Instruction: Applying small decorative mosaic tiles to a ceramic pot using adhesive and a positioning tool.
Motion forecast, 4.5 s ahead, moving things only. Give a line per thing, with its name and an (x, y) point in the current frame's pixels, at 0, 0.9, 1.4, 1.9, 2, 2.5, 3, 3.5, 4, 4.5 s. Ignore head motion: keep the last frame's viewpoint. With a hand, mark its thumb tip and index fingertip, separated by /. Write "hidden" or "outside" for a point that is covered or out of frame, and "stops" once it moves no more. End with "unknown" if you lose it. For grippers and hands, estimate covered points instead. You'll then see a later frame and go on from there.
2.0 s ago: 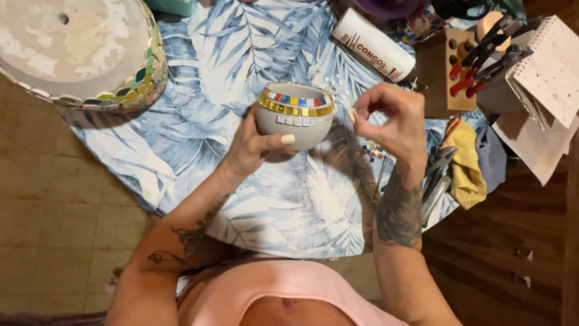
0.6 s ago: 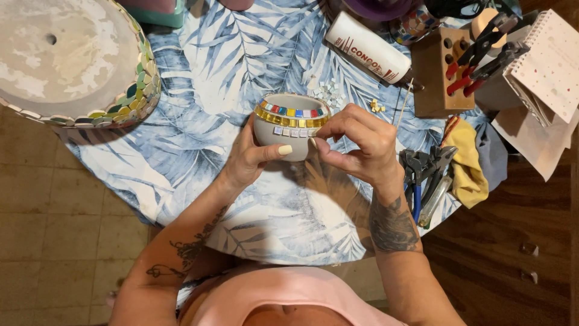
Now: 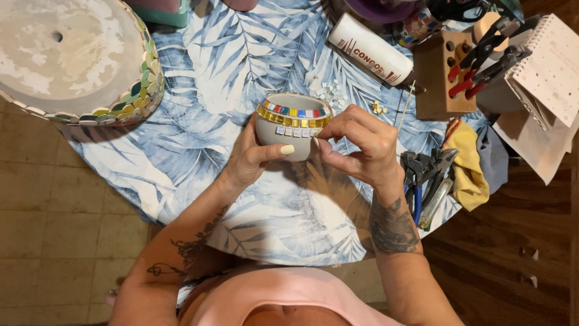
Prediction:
left hand: (295, 145)/(285, 102) (295, 146)/(286, 104) (296, 148)/(285, 103) (296, 147)/(286, 104) (296, 147)/(286, 104) (295, 147)/(285, 103) (294, 147)/(284, 103) (292, 147)/(282, 104) (293, 147)/(283, 104) (286, 146)/(274, 99)
right hand: (316, 135)/(320, 138) (314, 135)/(322, 134) (315, 135)/(322, 136) (312, 134)/(319, 134) (313, 135)/(319, 133) (312, 134)/(318, 133) (319, 138)/(323, 137) (322, 136)/(321, 140) (322, 135)/(321, 139) (377, 99)/(375, 89)

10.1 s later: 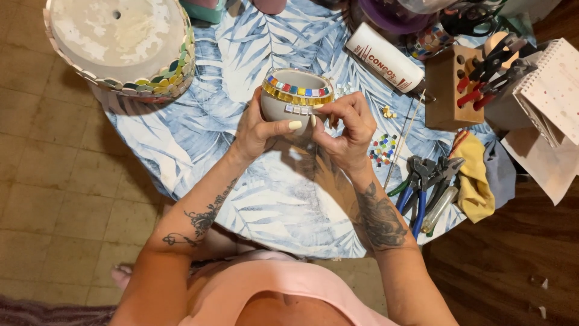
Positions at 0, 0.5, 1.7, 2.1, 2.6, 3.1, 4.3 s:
small gray ceramic pot with mosaic rim: (297, 101) (296, 102) (282, 93) (293, 89) (284, 89) (285, 102) (276, 98)
small silver square mosaic tile: (311, 110) (317, 111) (304, 99) (309, 104) (289, 93) (292, 114) (284, 106)
left hand: (306, 126)/(286, 84) (303, 126)/(286, 80) (288, 117)/(258, 73) (298, 125)/(269, 75) (303, 113)/(279, 78) (298, 130)/(274, 89) (286, 120)/(262, 81)
right hand: (313, 114)/(321, 107) (321, 116)/(332, 106) (314, 112)/(316, 101) (312, 119)/(324, 103) (347, 103)/(349, 91) (336, 123)/(343, 116) (316, 98)/(326, 83)

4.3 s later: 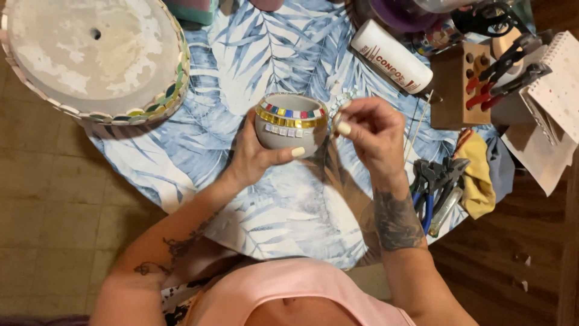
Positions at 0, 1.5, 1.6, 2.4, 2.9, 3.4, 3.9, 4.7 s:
small silver square mosaic tile: (337, 121) (307, 129) stops
right hand: (337, 127)/(347, 110) (313, 132)/(320, 130) (314, 132)/(321, 130) (312, 137)/(321, 127) (315, 134)/(321, 128) (315, 133)/(320, 129) (320, 141)/(321, 140) (318, 140)/(316, 139)

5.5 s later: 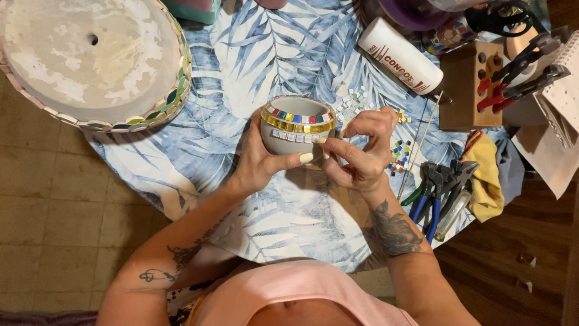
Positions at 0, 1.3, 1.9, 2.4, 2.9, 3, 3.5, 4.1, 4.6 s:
small silver square mosaic tile: (316, 138) (319, 151) (318, 151) (317, 151) (317, 150) (317, 150) (321, 144) (319, 149) (317, 150)
left hand: (306, 162)/(274, 108) (314, 170)/(273, 117) stops
right hand: (326, 145)/(325, 147) (320, 159)/(326, 150) (316, 156)/(324, 150) (316, 156)/(323, 151) (315, 155)/(322, 150) (315, 155)/(322, 150) (324, 159)/(326, 156) (321, 157)/(322, 154) (316, 156)/(322, 151)

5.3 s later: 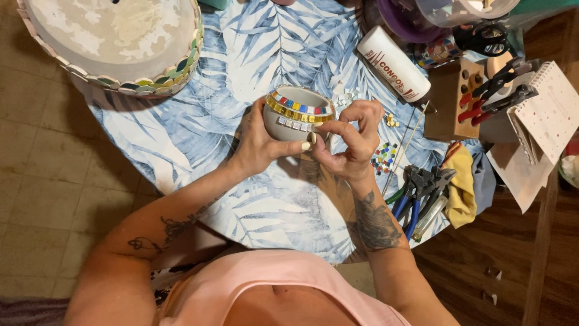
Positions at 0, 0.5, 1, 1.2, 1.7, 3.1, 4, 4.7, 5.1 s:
right hand: (314, 132)/(322, 128) (319, 135)/(329, 127) (325, 132)/(334, 125) (326, 131)/(334, 126) (325, 131)/(332, 124) (333, 136)/(343, 122) (322, 136)/(332, 129) (325, 138)/(332, 133) (325, 143)/(331, 140)

